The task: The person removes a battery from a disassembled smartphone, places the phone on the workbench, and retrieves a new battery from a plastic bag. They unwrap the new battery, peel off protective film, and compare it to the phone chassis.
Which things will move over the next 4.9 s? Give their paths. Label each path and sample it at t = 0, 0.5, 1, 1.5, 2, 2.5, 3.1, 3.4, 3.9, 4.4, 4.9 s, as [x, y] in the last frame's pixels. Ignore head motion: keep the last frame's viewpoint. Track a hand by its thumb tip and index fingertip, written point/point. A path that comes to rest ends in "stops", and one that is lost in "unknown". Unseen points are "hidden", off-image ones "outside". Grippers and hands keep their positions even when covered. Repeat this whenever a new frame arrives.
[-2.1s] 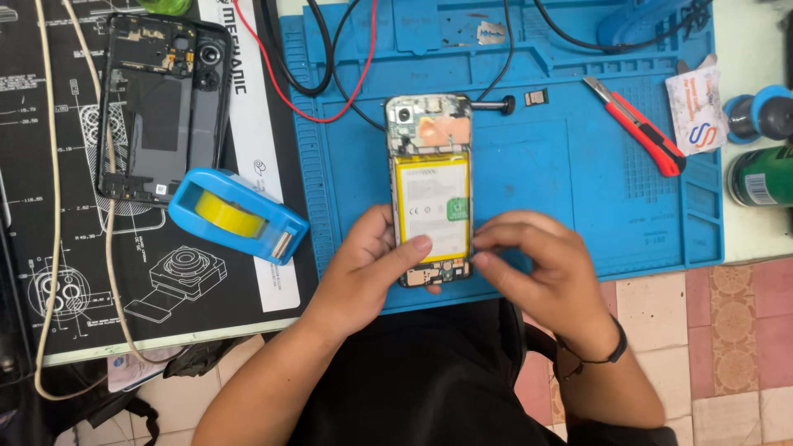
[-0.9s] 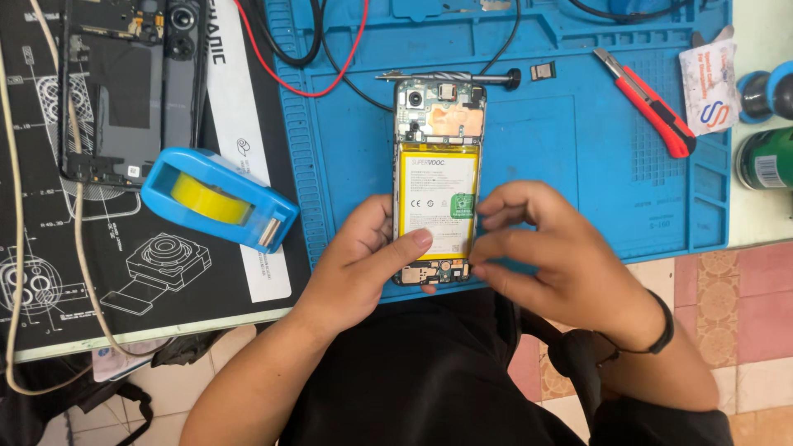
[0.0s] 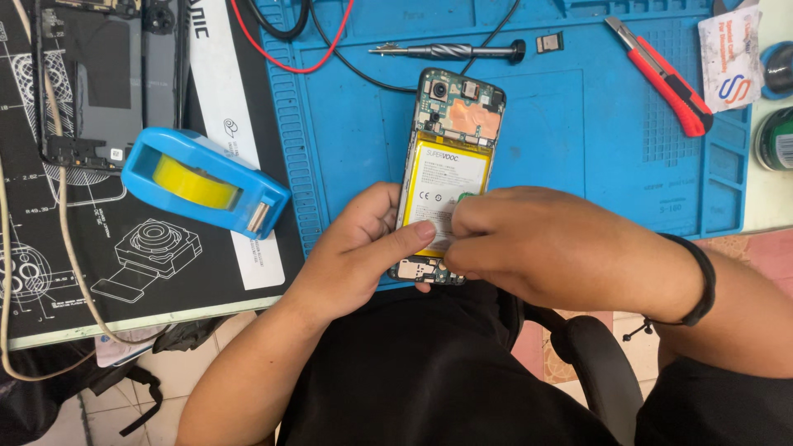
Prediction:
smartphone chassis with yellow-edged battery: [446, 180] [448, 181] [436, 185] [438, 187] [440, 185] [438, 184] [432, 187] [427, 190] [423, 196] stops
left hand: [425, 225]/[436, 210] [426, 225]/[437, 210] [421, 237]/[430, 213] [420, 238]/[429, 214] [420, 241]/[429, 213] [420, 245]/[427, 216] [414, 249]/[421, 223] [410, 257]/[414, 226] [403, 267]/[405, 232] stops
right hand: [473, 283]/[460, 270] [476, 289]/[470, 276] [472, 285]/[477, 264] [472, 291]/[476, 269] [477, 293]/[485, 273] [477, 288]/[486, 272] [474, 295]/[487, 278] [476, 307]/[488, 286] [478, 302]/[489, 279] [476, 302]/[488, 277] [474, 301]/[482, 276]

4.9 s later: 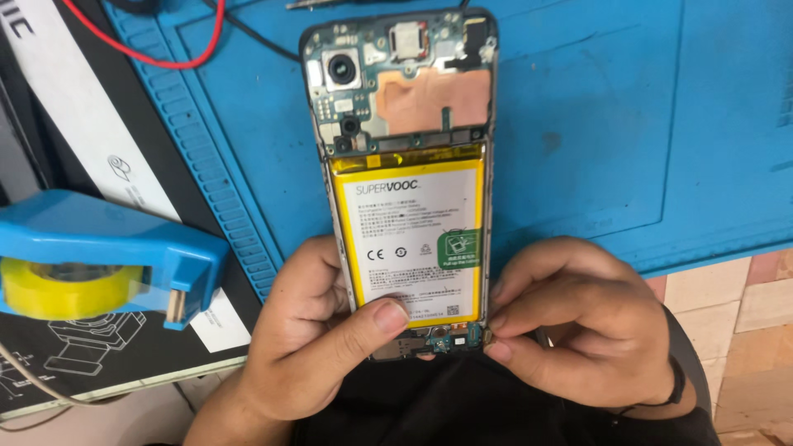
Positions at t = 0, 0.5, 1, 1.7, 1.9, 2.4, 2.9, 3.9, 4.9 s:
smartphone chassis with yellow-edged battery: [408, 202] [398, 197] [388, 189] [383, 186] [374, 179] [411, 231] [415, 232] [427, 232] [425, 217]
pink-backed phone display panel: hidden hidden hidden hidden hidden [398, 231] [402, 233] [414, 234] [386, 250]
left hand: [388, 310]/[389, 257] [386, 293]/[390, 247] [386, 287]/[388, 232] [389, 289]/[381, 242] [416, 301]/[388, 256] [415, 345]/[372, 235] [422, 343]/[385, 215] [438, 355]/[387, 190] [401, 355]/[346, 187]
right hand: [493, 347]/[503, 322] [494, 334]/[501, 311] [490, 322]/[494, 299] [494, 317]/[493, 275] [450, 359]/[491, 195] [445, 391]/[439, 213] [449, 381]/[444, 216] [468, 387]/[429, 226] [452, 377]/[428, 215]

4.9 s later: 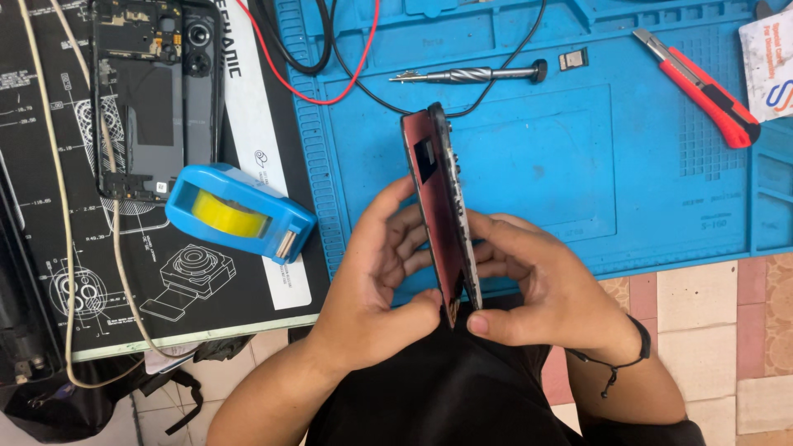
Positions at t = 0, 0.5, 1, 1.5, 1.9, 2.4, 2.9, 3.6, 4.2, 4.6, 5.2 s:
smartphone chassis with yellow-edged battery: [457, 208] [435, 226] [420, 236] [367, 246] [369, 247] [365, 244] [370, 349] [363, 358] [365, 353] [371, 362] [354, 362]
pink-backed phone display panel: [434, 218] [379, 215] [368, 227] [345, 253] [347, 256] [344, 255] hidden hidden [362, 324] [367, 329] [319, 321]
left hand: [437, 299]/[412, 175] [440, 313]/[418, 208] [429, 285]/[410, 224] [412, 290]/[388, 217] [414, 292]/[389, 222] [413, 289]/[386, 219] [341, 336]/[390, 269] [383, 370]/[398, 288] [366, 347]/[384, 290] [381, 365]/[389, 293] [339, 265]/[404, 261]
right hand: [472, 326]/[457, 212] [458, 354]/[466, 208] [458, 361]/[466, 218] [448, 357]/[473, 256] [455, 353]/[473, 254] [449, 349]/[472, 258] [465, 388]/[513, 284] [457, 386]/[501, 291] [459, 356]/[473, 257] [472, 363]/[487, 267] [481, 351]/[480, 259]

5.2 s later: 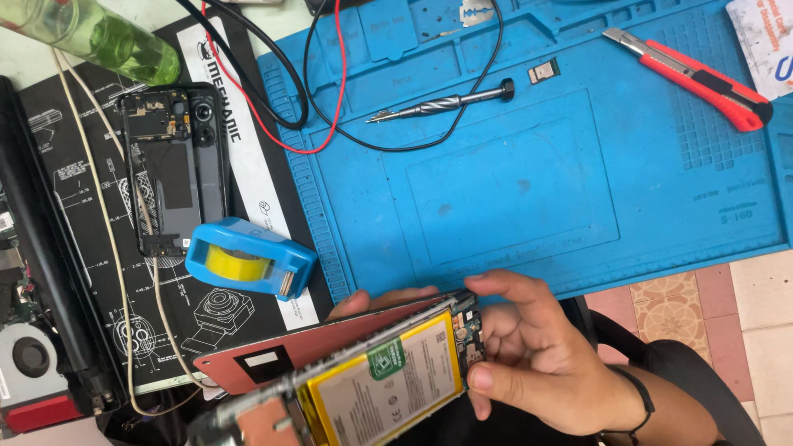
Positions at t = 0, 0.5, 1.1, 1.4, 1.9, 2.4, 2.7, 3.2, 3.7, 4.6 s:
smartphone chassis with yellow-edged battery: [353, 390] [362, 393] [370, 398] [382, 408] [424, 397] [497, 398] [502, 405] [507, 409] [532, 407] [587, 262]
pink-backed phone display panel: [328, 351] [326, 365] [330, 377] [320, 379] [367, 384] [430, 384] [455, 394] [463, 398] [464, 396] [324, 296]
left hand: [343, 295]/[408, 285] [349, 300]/[419, 300] [345, 349]/[392, 296] [355, 306]/[420, 297] [383, 325]/[439, 280] [461, 361]/[436, 362] [461, 421]/[459, 408] [479, 443]/[487, 424] [485, 441]/[491, 424] [370, 313]/[366, 242]
right hand: [480, 374]/[473, 280] [470, 371]/[471, 304] [470, 378]/[470, 309] [486, 377]/[471, 308] [500, 331]/[461, 274] [501, 310]/[470, 302] [511, 333]/[470, 339] [517, 339]/[476, 342] [539, 339]/[511, 361] [686, 200]/[667, 232]

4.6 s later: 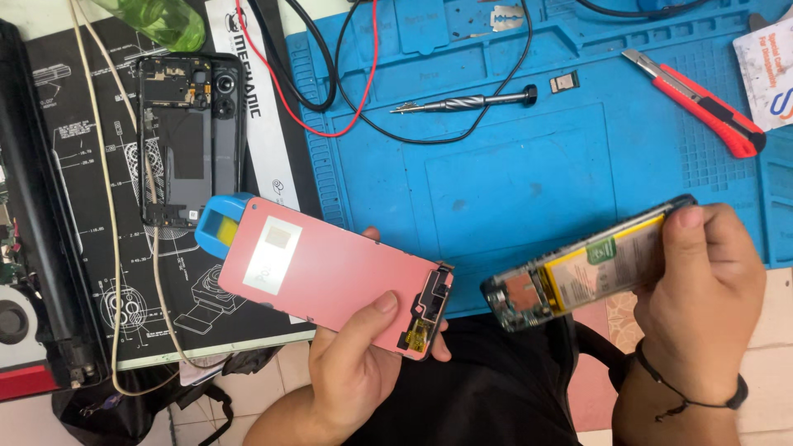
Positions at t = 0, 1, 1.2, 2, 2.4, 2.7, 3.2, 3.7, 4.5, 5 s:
smartphone chassis with yellow-edged battery: [589, 266] [533, 240] stops
pink-backed phone display panel: [335, 278] [396, 297] [397, 300] [370, 344] [332, 379] [311, 398] [309, 395] [313, 394] [314, 388] [315, 382]
left hand: [381, 298]/[378, 229] [438, 322]/[440, 257] [440, 326]/[442, 258] [447, 391]/[471, 364] [408, 388]/[411, 343] [388, 382]/[384, 341] [385, 383]/[374, 342] [394, 385]/[376, 347] [392, 382]/[389, 345] [398, 378]/[394, 337]
right hand: [686, 214]/[665, 244] [542, 315]/[540, 285] [534, 314]/[535, 289] [534, 362]/[544, 342] [515, 365]/[523, 342] [503, 367]/[507, 344] [494, 368]/[501, 343] [494, 367]/[501, 346] [487, 356]/[490, 332] [487, 351]/[489, 326]

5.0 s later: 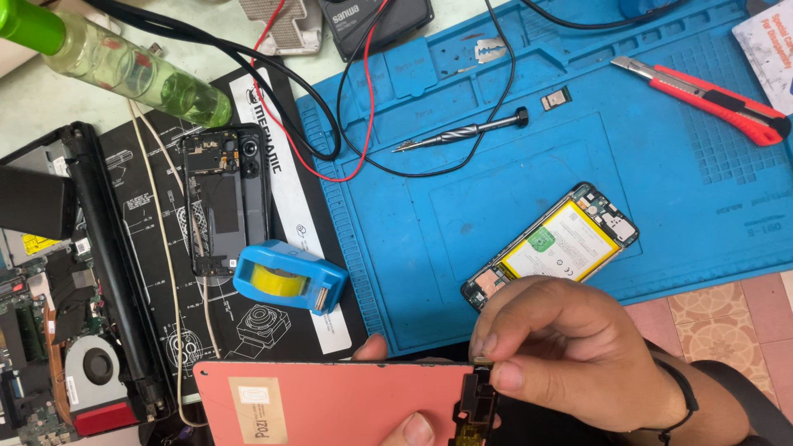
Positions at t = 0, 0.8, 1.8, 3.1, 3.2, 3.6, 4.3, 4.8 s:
smartphone chassis with yellow-edged battery: [549, 255] [549, 255] [549, 255] [553, 269] [542, 272] [521, 275] [519, 283] [517, 297]
pink-backed phone display panel: [343, 415] [350, 413] [152, 314] [217, 330] [217, 330] hidden hidden hidden
left hand: [428, 407]/[424, 364] [422, 401]/[398, 351] [182, 321]/[163, 292] outside/[273, 392] outside/[289, 387] outside/[326, 374] [451, 368]/[383, 301] [458, 373]/[404, 301]
right hand: [506, 377]/[504, 352] [508, 373]/[507, 352] [642, 240]/[608, 233] [627, 286]/[598, 191] [619, 300]/[602, 200] [590, 319]/[607, 205] [596, 310]/[608, 225] [598, 313]/[612, 229]

